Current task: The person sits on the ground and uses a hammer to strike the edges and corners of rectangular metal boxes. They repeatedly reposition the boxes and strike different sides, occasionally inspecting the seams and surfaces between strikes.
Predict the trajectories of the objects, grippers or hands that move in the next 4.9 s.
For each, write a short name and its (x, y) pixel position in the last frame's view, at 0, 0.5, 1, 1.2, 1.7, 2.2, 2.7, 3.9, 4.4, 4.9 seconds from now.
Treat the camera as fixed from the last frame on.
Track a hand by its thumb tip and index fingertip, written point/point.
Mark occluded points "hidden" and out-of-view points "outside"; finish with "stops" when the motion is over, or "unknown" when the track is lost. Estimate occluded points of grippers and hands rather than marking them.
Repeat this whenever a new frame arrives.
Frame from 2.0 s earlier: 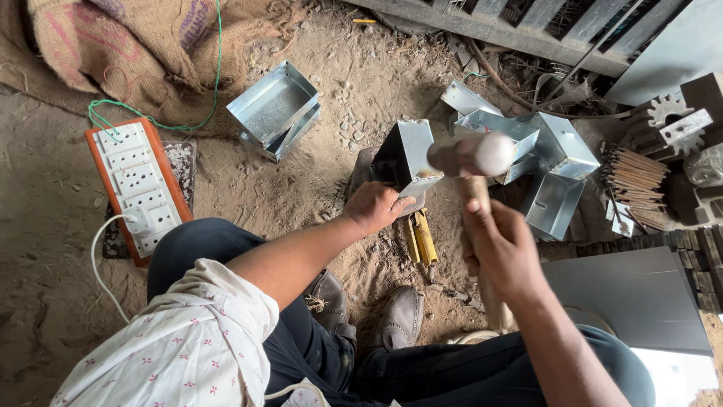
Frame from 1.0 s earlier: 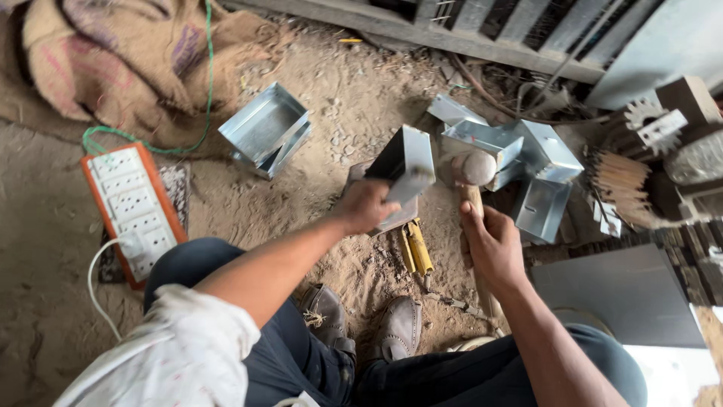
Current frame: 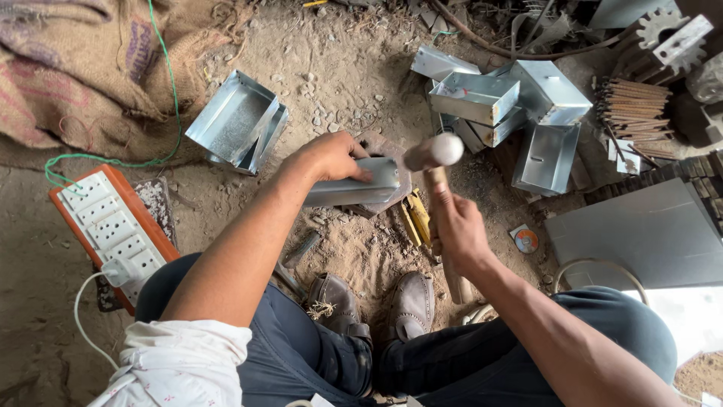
wooden-handled hammer: (437, 184) (442, 178) (452, 166) (429, 171) (429, 178) (420, 239) (395, 219) (447, 188) (475, 156) (444, 187)
rectangular galvanized metal box: (352, 184) (358, 177) (358, 177) (356, 177) (356, 175) (351, 141) (342, 149) (351, 158) stops
left hand: (369, 180)/(373, 162) (377, 162)/(375, 159) (372, 152)/(368, 159) (376, 156)/(375, 159) (377, 156)/(367, 164) (358, 113)/(347, 129) (360, 125)/(345, 135) (349, 134)/(353, 140) (361, 159)/(374, 130) (365, 151)/(373, 133)
right hand: (439, 190)/(430, 214) (440, 183)/(434, 209) (446, 174)/(439, 201) (430, 179)/(426, 205) (427, 189)/(425, 213) (413, 246)/(416, 272) (388, 224)/(396, 249) (441, 192)/(439, 215) (476, 169)/(463, 192) (440, 190)/(437, 217)

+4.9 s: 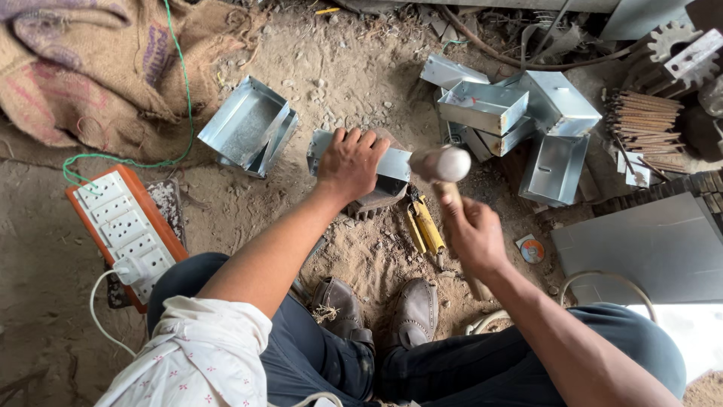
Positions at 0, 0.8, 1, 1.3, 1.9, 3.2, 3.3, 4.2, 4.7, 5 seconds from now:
wooden-handled hammer: (448, 194) (450, 180) (448, 183) (452, 176) (443, 181) (448, 173) (451, 171) (416, 181) (435, 155) (433, 148)
rectangular galvanized metal box: (361, 165) (361, 168) (363, 166) (362, 167) (361, 167) (420, 181) (420, 179) (419, 188) stops
left hand: (371, 158)/(379, 141) (363, 174)/(380, 146) (373, 172)/(380, 145) (373, 173)/(383, 145) (362, 158)/(380, 144) (384, 181)/(389, 158) (384, 182)/(387, 157) (388, 183)/(386, 157) (390, 188)/(395, 166) (388, 189)/(393, 165)
right hand: (445, 197)/(442, 223) (450, 187)/(446, 216) (444, 190)/(441, 214) (446, 180)/(447, 212) (446, 187)/(441, 216) (446, 188)/(444, 214) (449, 185)/(446, 215) (424, 192)/(430, 219) (436, 171)/(433, 199) (436, 162)/(430, 187)

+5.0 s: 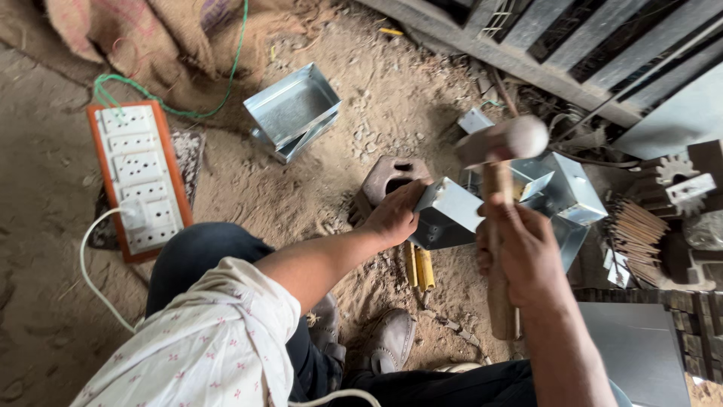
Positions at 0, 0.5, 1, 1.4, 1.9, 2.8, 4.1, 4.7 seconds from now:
wooden-handled hammer: (498, 185) (535, 203) (551, 234) (550, 239) (554, 235) (539, 228) (405, 296) (412, 301)
rectangular galvanized metal box: (447, 214) (453, 213) (421, 180) (393, 164) (400, 165) (388, 168) (525, 159) (483, 170)
left hand: (414, 204)/(430, 184) (430, 195)/(439, 188) (415, 152)/(417, 151) (375, 149)/(361, 100) (350, 167)/(382, 165) (416, 163)/(406, 168) (496, 90)/(470, 134) (460, 90)/(458, 128)
right hand: (498, 200)/(477, 220) (533, 214)/(510, 231) (546, 222)/(533, 237) (536, 233)/(533, 242) (537, 228)/(537, 235) (524, 231)/(516, 237) (403, 299)/(405, 322) (423, 289)/(431, 256)

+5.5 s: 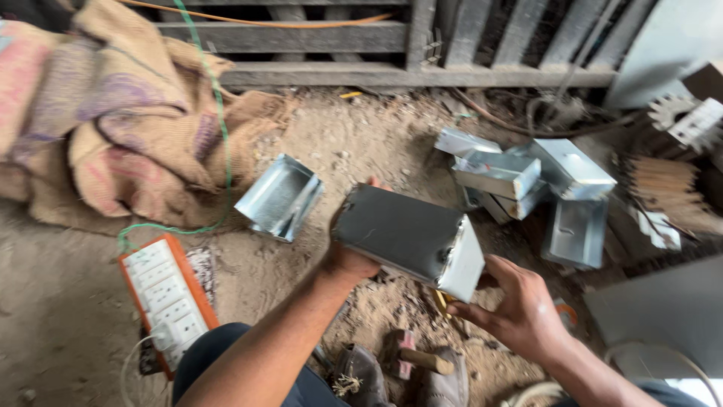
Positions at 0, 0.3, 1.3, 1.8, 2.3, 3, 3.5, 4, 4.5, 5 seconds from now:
rectangular galvanized metal box: (407, 239) (411, 247) (435, 251) (461, 252) (393, 260) (375, 256) (382, 257) (456, 242) (464, 233) (463, 236)
left hand: (364, 191)/(385, 208) (370, 189)/(375, 220) (380, 207)/(388, 211) (410, 209)/(418, 242) (451, 230)/(427, 256) (441, 233)/(410, 247) (452, 246)/(421, 255) (430, 232)/(352, 131) (475, 295)/(433, 157) (468, 299)/(435, 160)
right hand: (447, 313)/(466, 262) (448, 312)/(464, 262) (456, 301)/(481, 243) (460, 299)/(474, 257) (443, 314)/(456, 270) (432, 311)/(442, 243) (472, 252)/(432, 264) (497, 272)/(460, 281) (520, 273)/(486, 229) (477, 308)/(483, 235)

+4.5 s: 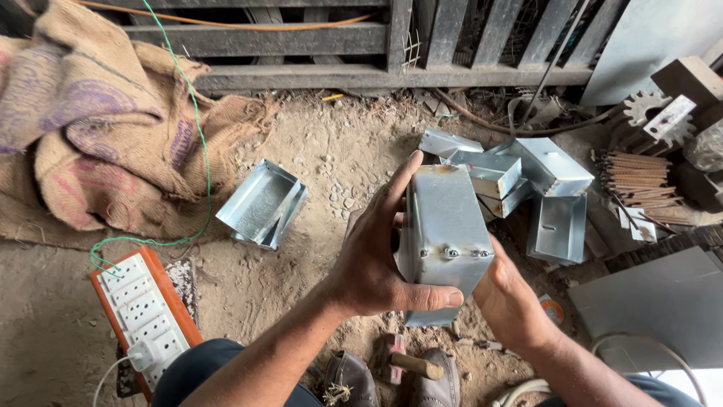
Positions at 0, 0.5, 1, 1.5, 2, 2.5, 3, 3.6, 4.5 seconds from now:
rectangular galvanized metal box: (444, 235) (443, 239) (444, 249) (448, 247) (453, 248) (450, 257) (449, 265) (448, 274) (457, 271)
left hand: (456, 301)/(408, 160) (450, 305)/(411, 163) (445, 305)/(423, 167) (450, 319)/(423, 174) (452, 329)/(433, 187) (450, 330)/(435, 196) (429, 347)/(434, 206) (439, 346)/(438, 216) (449, 331)/(449, 238)
right hand: (501, 273)/(466, 228) (461, 311)/(464, 235) (462, 321)/(457, 247) (460, 322)/(460, 249) (459, 327)/(460, 234) (454, 320)/(461, 230) (451, 316)/(459, 231) (451, 314)/(459, 223) (452, 302)/(477, 217)

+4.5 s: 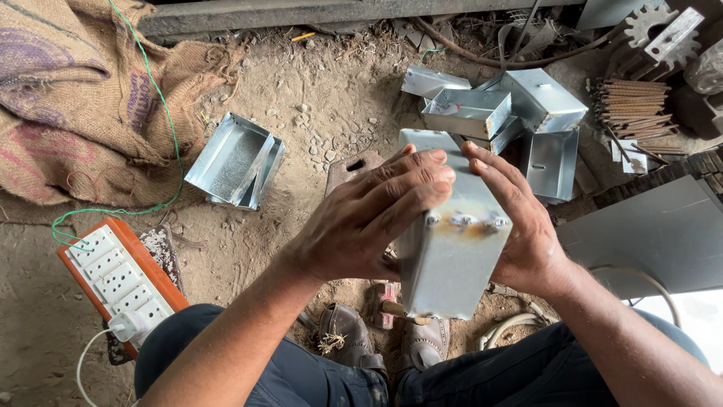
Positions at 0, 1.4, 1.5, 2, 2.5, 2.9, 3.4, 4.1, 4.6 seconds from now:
wooden-handled hammer: (394, 309) (394, 309) (394, 309) (394, 309) (374, 308) (393, 315) (447, 240) (425, 199) (417, 204)
rectangular galvanized metal box: (451, 224) (443, 187) (443, 187) (398, 186) (330, 229) (342, 207) (353, 200) (346, 194) (343, 197)
left hand: (443, 287)/(439, 187) (434, 266)/(460, 283) (433, 265)/(461, 280) (409, 234)/(386, 127) (352, 225)/(353, 189) (362, 195)/(357, 185) (378, 180)/(373, 186) (369, 183)/(362, 187) (369, 182)/(361, 188)
right hand: (446, 256)/(472, 162) (479, 200)/(487, 193) (481, 197)/(482, 190) (432, 260)/(429, 190) (382, 332)/(391, 313) (427, 339)/(391, 316) (455, 254)/(460, 258) (441, 216)/(440, 232) (433, 216)/(433, 234)

